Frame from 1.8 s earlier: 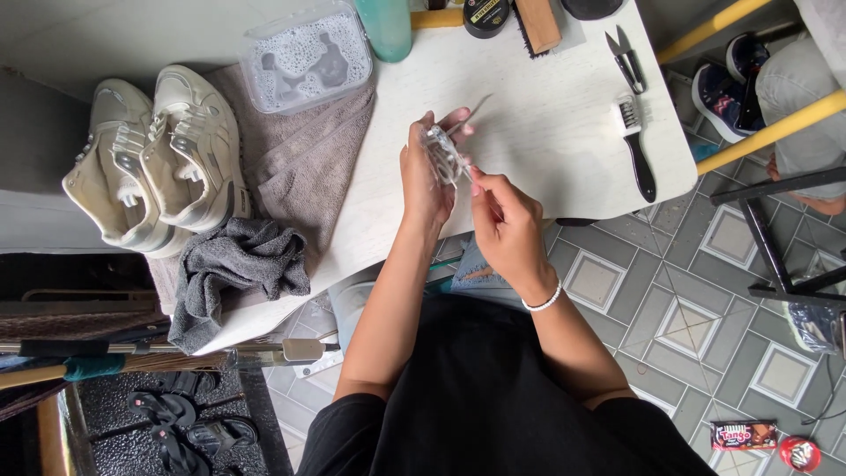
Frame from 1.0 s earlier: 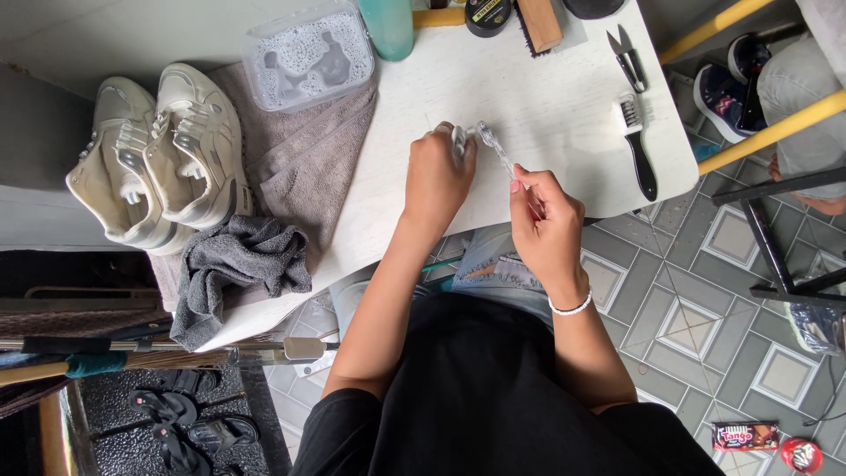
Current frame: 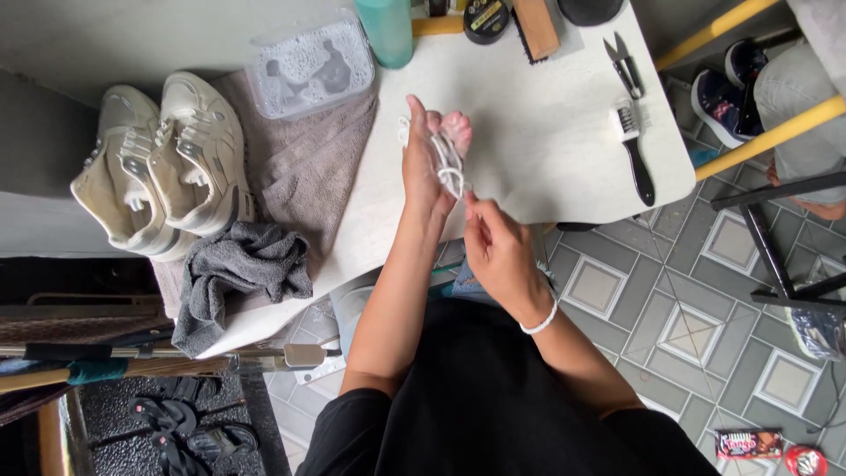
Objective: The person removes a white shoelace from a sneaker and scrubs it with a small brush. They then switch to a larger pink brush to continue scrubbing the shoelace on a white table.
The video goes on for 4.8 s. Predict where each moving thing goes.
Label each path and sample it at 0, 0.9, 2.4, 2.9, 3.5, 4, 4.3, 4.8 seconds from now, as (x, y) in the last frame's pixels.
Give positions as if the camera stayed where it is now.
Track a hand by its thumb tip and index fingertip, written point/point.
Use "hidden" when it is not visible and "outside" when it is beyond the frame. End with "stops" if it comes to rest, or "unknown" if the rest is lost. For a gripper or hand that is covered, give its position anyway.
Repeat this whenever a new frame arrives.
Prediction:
white shoelace: (446, 161) (439, 151) (453, 145) (479, 160) (448, 159) (449, 164) (450, 163) (444, 161)
small clear toothbrush: (463, 189) (477, 187) (490, 178) (518, 183) (468, 175) (472, 189) (470, 192) (464, 198)
left hand: (406, 99)/(437, 123) (394, 98)/(419, 121) (454, 135)/(461, 128) (490, 182)/(466, 132) (439, 129)/(453, 132) (442, 129)/(461, 127) (443, 132)/(459, 127) (430, 124)/(449, 128)
right hand: (472, 210)/(467, 213) (494, 206)/(486, 213) (501, 197)/(498, 198) (529, 200)/(525, 197) (483, 197)/(477, 205) (484, 208)/(477, 218) (483, 211)/(477, 222) (481, 218)/(478, 236)

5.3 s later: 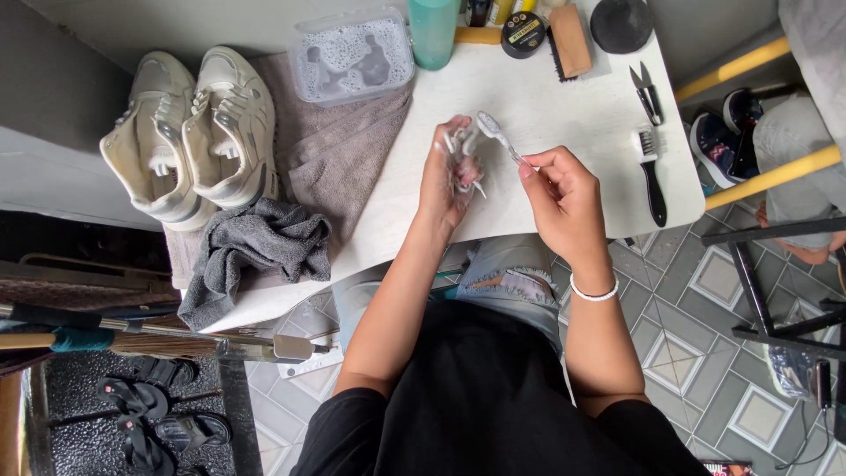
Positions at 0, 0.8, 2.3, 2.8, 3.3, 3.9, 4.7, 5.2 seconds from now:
white shoelace: (460, 159) (513, 159) (459, 143) (492, 122) (483, 152) (486, 153) (461, 169) (459, 139)
small clear toothbrush: (513, 153) (354, 99) (362, 129) stops
pink brush: hidden hidden hidden hidden hidden (522, 2) (491, 174) (492, 200)
left hand: (454, 110)/(469, 125) (532, 146)/(515, 170) (488, 130)/(484, 147) (514, 155)/(502, 104) (532, 174)/(502, 116) (462, 167)/(487, 133) (463, 117)/(481, 117) (458, 116)/(470, 114)
right hand: (529, 168)/(525, 168) (369, 148)/(360, 103) unknown

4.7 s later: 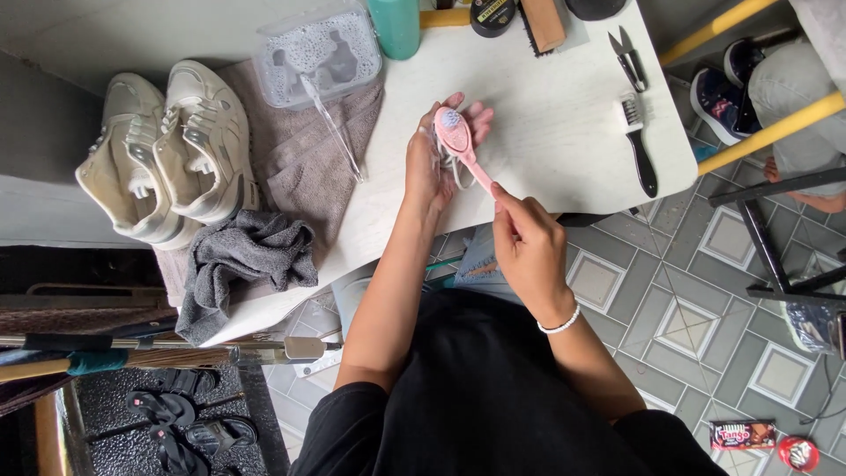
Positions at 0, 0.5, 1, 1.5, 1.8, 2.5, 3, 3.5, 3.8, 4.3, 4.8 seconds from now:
white shoelace: (446, 156) (440, 126) (460, 161) (460, 164) (462, 161) (466, 154) (438, 119) (456, 150) (468, 153) (459, 145) (456, 156)
pink brush: (471, 160) (473, 186) (476, 166) (477, 166) (473, 158) (483, 152) (467, 173) (476, 155) (483, 150) (516, 166) (497, 168)
left hand: (440, 102)/(461, 100) (436, 101)/(450, 98) (453, 112)/(464, 105) (449, 115)/(467, 109) (448, 113)/(469, 118) (451, 106)/(473, 112) (438, 104)/(449, 114) (449, 117)/(461, 116) (458, 122)/(466, 123) (476, 147)/(466, 114) (477, 178)/(435, 110)
right hand: (505, 205)/(495, 192) (507, 223)/(497, 208) (508, 209)/(498, 196) (510, 213)/(502, 201) (504, 204)/(495, 192) (513, 202)/(504, 191) (501, 210)/(490, 199) (505, 199)/(496, 189) (512, 197)/(502, 187) (545, 212)/(536, 198) (528, 210)/(519, 198)

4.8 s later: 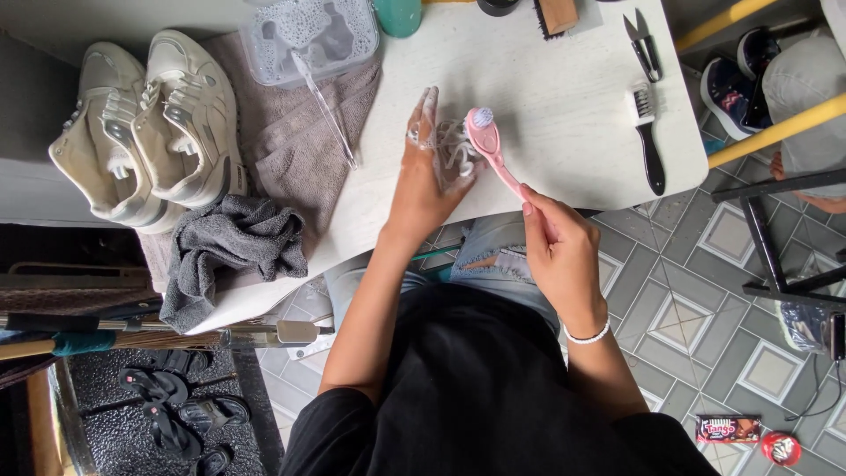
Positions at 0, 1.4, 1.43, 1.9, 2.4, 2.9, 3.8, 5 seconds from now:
white shoelace: (456, 145) (462, 149) (463, 147) (463, 129) (457, 139) (452, 132) (447, 134) (435, 127)
pink brush: (498, 160) (497, 149) (497, 148) (513, 150) (484, 153) (476, 158) (477, 164) (460, 178)
left hand: (477, 169)/(435, 95) (474, 160)/(458, 131) (459, 163)/(452, 148) (488, 149)/(452, 120) (448, 88)/(450, 105) (439, 97)/(460, 107) (438, 96)/(461, 107) (426, 102)/(460, 87)
right hand: (530, 206)/(521, 193) (526, 190)/(515, 177) (522, 190)/(512, 178) (539, 193)/(530, 179) (515, 199)/(504, 183) (507, 203)/(496, 185) (510, 210)/(500, 189) (495, 216)/(483, 198)

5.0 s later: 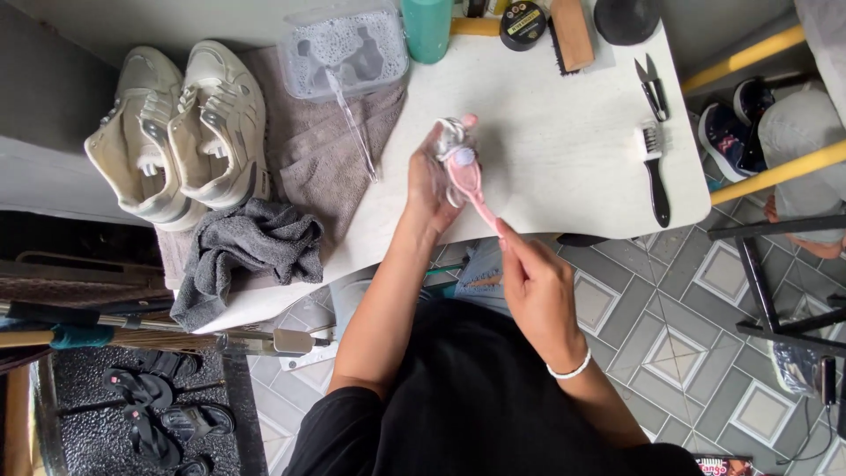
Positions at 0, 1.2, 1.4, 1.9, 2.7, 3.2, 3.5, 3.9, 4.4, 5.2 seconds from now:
white shoelace: (451, 148) (444, 150) (464, 163) (452, 148) (436, 156) (462, 145) (451, 159) (438, 149) (433, 149) (443, 153)
pink brush: (476, 197) (471, 198) (487, 167) (482, 179) (498, 193) (526, 177) (502, 178) (492, 175) (484, 157) (493, 159)
left hand: (444, 124)/(477, 112) (425, 114)/(457, 123) (453, 124)/(485, 124) (452, 116)/(472, 114) (423, 119)/(439, 128) (471, 153)/(469, 140) (456, 170)/(446, 152) (448, 171)/(441, 161) (440, 169)/(431, 164) (455, 171)/(445, 161)
right hand: (507, 236)/(497, 217) (500, 239)/(490, 219) (511, 220)/(501, 200) (509, 230)/(498, 208) (528, 237)/(516, 219) (550, 223)/(543, 205) (531, 222)/(522, 205) (522, 213)/(512, 198) (508, 200)/(499, 182) (519, 194)/(509, 177)

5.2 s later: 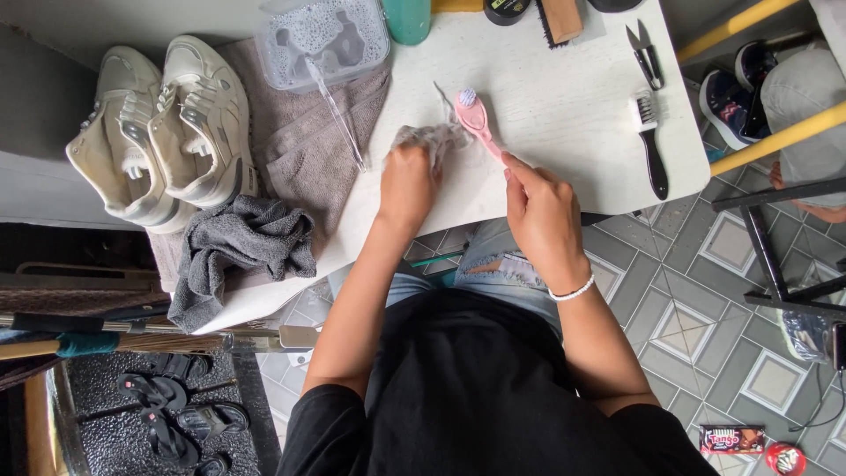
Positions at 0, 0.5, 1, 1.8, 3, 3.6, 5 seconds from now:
white shoelace: (435, 136) (428, 138) (424, 139) (432, 146) (443, 148) (435, 143) (475, 124)
pink brush: (486, 139) (477, 146) (470, 141) (477, 138) (475, 154) (482, 136) (526, 127)
left hand: (449, 154)/(438, 145) (441, 152)/(428, 149) (443, 152)/(427, 153) (447, 160)/(431, 161) (461, 170)/(432, 135) (449, 167)/(437, 164) (473, 143)/(465, 133)
right hand: (515, 174)/(504, 157) (508, 177)/(493, 162) (511, 163)/(492, 153) (517, 165)/(499, 154) (517, 179)/(501, 171) (515, 168)/(502, 153) (551, 168)/(544, 151)

